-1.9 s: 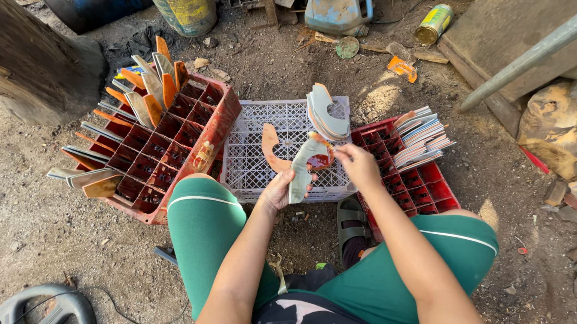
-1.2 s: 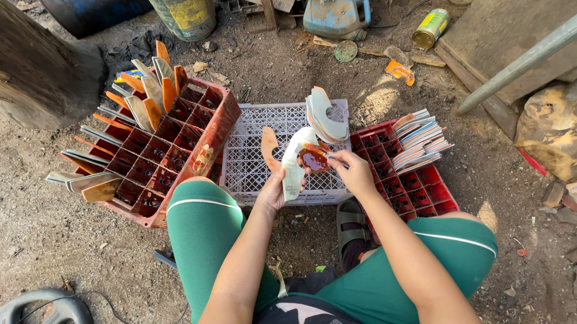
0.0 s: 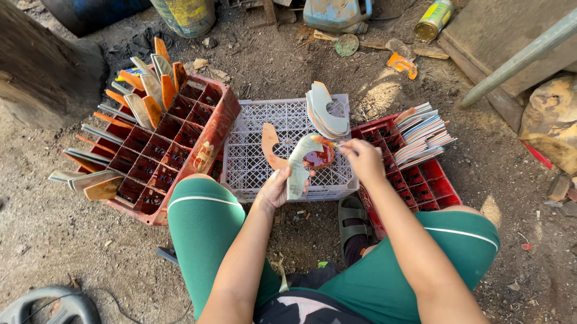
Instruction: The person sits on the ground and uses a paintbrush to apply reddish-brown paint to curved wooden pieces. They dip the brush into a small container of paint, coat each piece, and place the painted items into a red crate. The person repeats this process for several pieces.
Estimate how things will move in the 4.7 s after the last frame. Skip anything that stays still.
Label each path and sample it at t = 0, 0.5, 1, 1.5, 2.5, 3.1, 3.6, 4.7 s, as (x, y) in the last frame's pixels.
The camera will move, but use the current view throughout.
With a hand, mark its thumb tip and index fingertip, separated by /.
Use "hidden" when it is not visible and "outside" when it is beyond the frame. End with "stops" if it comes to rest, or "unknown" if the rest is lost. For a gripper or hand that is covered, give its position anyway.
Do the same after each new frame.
pale grey-green curved piece: (298, 160) (290, 157) (279, 149) (139, 130) (120, 125) (126, 127) (124, 128) (131, 130)
blue and white handled brush: (335, 145) (334, 154) (325, 156) (323, 162) hidden hidden hidden (321, 153)
left hand: (287, 168)/(305, 164) (278, 165)/(299, 161) (274, 161)/(282, 147) (105, 131)/(102, 119) (119, 132)/(131, 117) (119, 138)/(141, 127) (128, 154)/(125, 150) (165, 146)/(159, 127)
right hand: (336, 150)/(338, 146) (343, 158)/(352, 151) (335, 156)/(337, 150) (324, 149)/(334, 139) (78, 102)/(82, 94) (93, 118)/(100, 112) (107, 120)/(114, 115) (299, 65)/(300, 60)

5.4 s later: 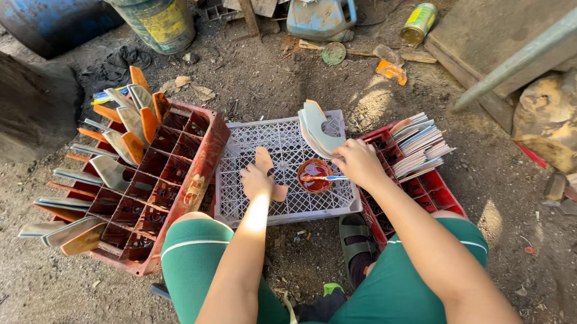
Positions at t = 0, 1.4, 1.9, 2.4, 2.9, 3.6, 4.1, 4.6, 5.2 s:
orange curved piece: (265, 169) (296, 165) (296, 166) (289, 146) (288, 151) (291, 153) (297, 149) (298, 150) (306, 155)
blue and white handled brush: (328, 178) (330, 167) (330, 166) (366, 144) (342, 170) (341, 159) (344, 152) (344, 161) (334, 169)
left hand: (269, 177)/(252, 169) (298, 170)/(298, 164) (299, 172)/(299, 165) (287, 148)/(282, 141) (285, 155)/(285, 144) (291, 158)/(290, 149) (290, 158)/(292, 150) (292, 158)/(294, 151) (298, 163)/(303, 154)
right hand: (334, 162)/(335, 155) (339, 170)/(343, 169) (337, 169)/(345, 163) (372, 155)/(374, 147) (348, 177)/(350, 169) (348, 171)/(348, 161) (349, 166)/(341, 165) (348, 171)/(351, 166) (335, 174)/(336, 168)

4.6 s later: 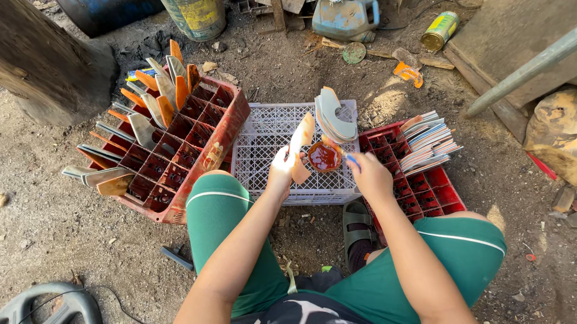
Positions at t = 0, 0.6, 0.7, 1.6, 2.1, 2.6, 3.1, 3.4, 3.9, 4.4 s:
orange curved piece: (299, 146) (307, 150) (309, 152) (308, 154) (310, 152) (303, 146) (306, 148) (302, 145) (314, 142) (320, 149)
blue and white handled brush: (345, 155) (336, 162) (335, 163) (334, 164) (347, 156) (348, 162) (344, 159) (347, 154) (359, 143) (342, 168)
left hand: (293, 154)/(295, 147) (300, 158)/(304, 150) (304, 159)/(307, 152) (302, 158)/(305, 153) (302, 160)/(309, 153) (293, 152)/(299, 150) (303, 164)/(307, 148) (298, 157)/(303, 148) (306, 159)/(307, 154) (302, 168)/(308, 149)
right hand: (350, 164)/(353, 159) (337, 168)/(338, 162) (338, 166)/(342, 160) (339, 167)/(343, 163) (350, 161)/(354, 156) (356, 166)/(354, 178) (348, 162)/(343, 164) (353, 157)/(343, 158) (362, 156)/(360, 152) (347, 173)/(348, 165)

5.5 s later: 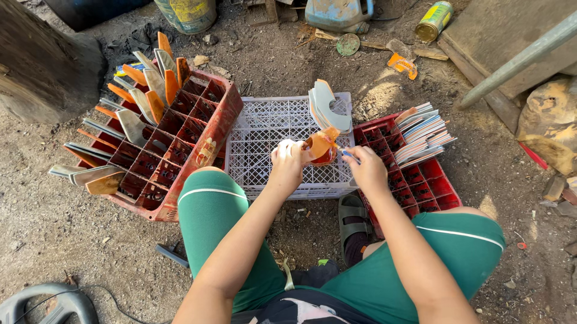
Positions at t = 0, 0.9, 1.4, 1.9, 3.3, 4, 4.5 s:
blue and white handled brush: (343, 151) (355, 142) (345, 150) (347, 153) (351, 143) stops
left hand: (300, 163)/(303, 143) (299, 163)/(299, 142) (297, 162)/(294, 141) (299, 159)/(306, 143) (301, 163)/(302, 137) (302, 163)/(297, 136) (306, 160)/(292, 132)
right hand: (343, 158)/(347, 152) (360, 150)/(362, 143) (351, 157)/(346, 155) (358, 158)/(353, 155) (351, 154)/(353, 146) (353, 150)/(356, 142) (352, 151)/(353, 141)

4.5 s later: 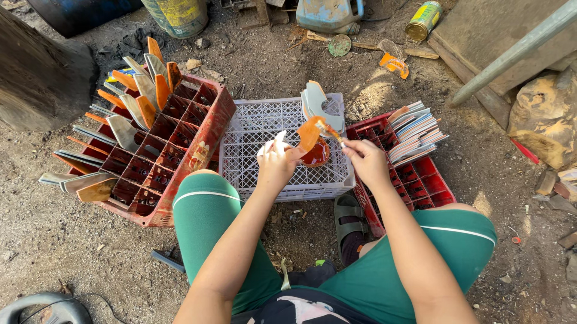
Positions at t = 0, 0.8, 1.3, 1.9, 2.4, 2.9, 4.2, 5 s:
orange curved piece: (306, 140) (310, 145) (308, 148) (312, 148) (307, 148) (305, 137) (315, 141) (293, 140)
blue and white handled brush: (341, 141) (343, 140) (337, 143) (331, 153) (327, 155) (336, 142) (343, 138) (335, 138)
left hand: (299, 162)/(284, 134) (299, 166)/(285, 132) (292, 167)/(279, 132) (295, 168)/(281, 129) (294, 162)/(278, 129) (292, 155)/(268, 128) (297, 161)/(279, 128) (277, 145)/(287, 147)
right hand: (344, 151)/(344, 141) (346, 150)/(348, 141) (341, 154)/(341, 145) (335, 161)/(335, 151) (331, 166)/(331, 156) (342, 151)/(339, 141) (344, 147)/(345, 137) (339, 149)/(340, 139)

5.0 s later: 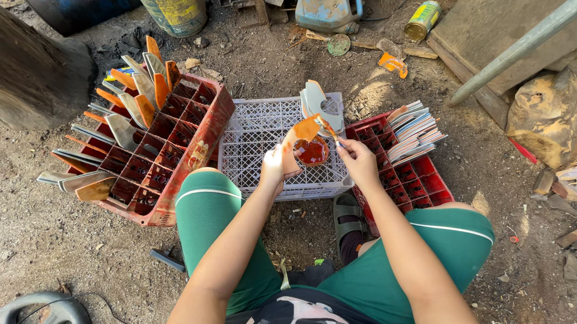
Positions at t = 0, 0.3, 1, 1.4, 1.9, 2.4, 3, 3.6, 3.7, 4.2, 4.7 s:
orange curved piece: (293, 140) (300, 141) (293, 136) (298, 138) (299, 140) (293, 139) (297, 128) (316, 151) (317, 156) (311, 155) (310, 151)
blue and white handled brush: (335, 138) (337, 139) (316, 151) (336, 139) (332, 140) (332, 141) (329, 146) (353, 132) (352, 131) (354, 124) (337, 148)
left hand: (277, 145)/(287, 146) (287, 146)/(290, 150) (279, 144)/(282, 147) (282, 144)/(287, 148) (283, 143)/(290, 147) (274, 142)/(285, 146) (288, 145)/(295, 146) (297, 163)/(307, 135) (295, 163)/(311, 140) (294, 167)/(294, 158) (294, 164)/(292, 159)
right hand: (339, 149)/(340, 139) (336, 150)/(339, 141) (319, 162)/(320, 154) (338, 150)/(340, 144) (335, 151)/(337, 144) (333, 154)/(335, 147) (314, 161)/(322, 159) (342, 144)/(340, 145) (344, 146)/(341, 145) (356, 135)/(351, 138) (340, 158)/(341, 151)

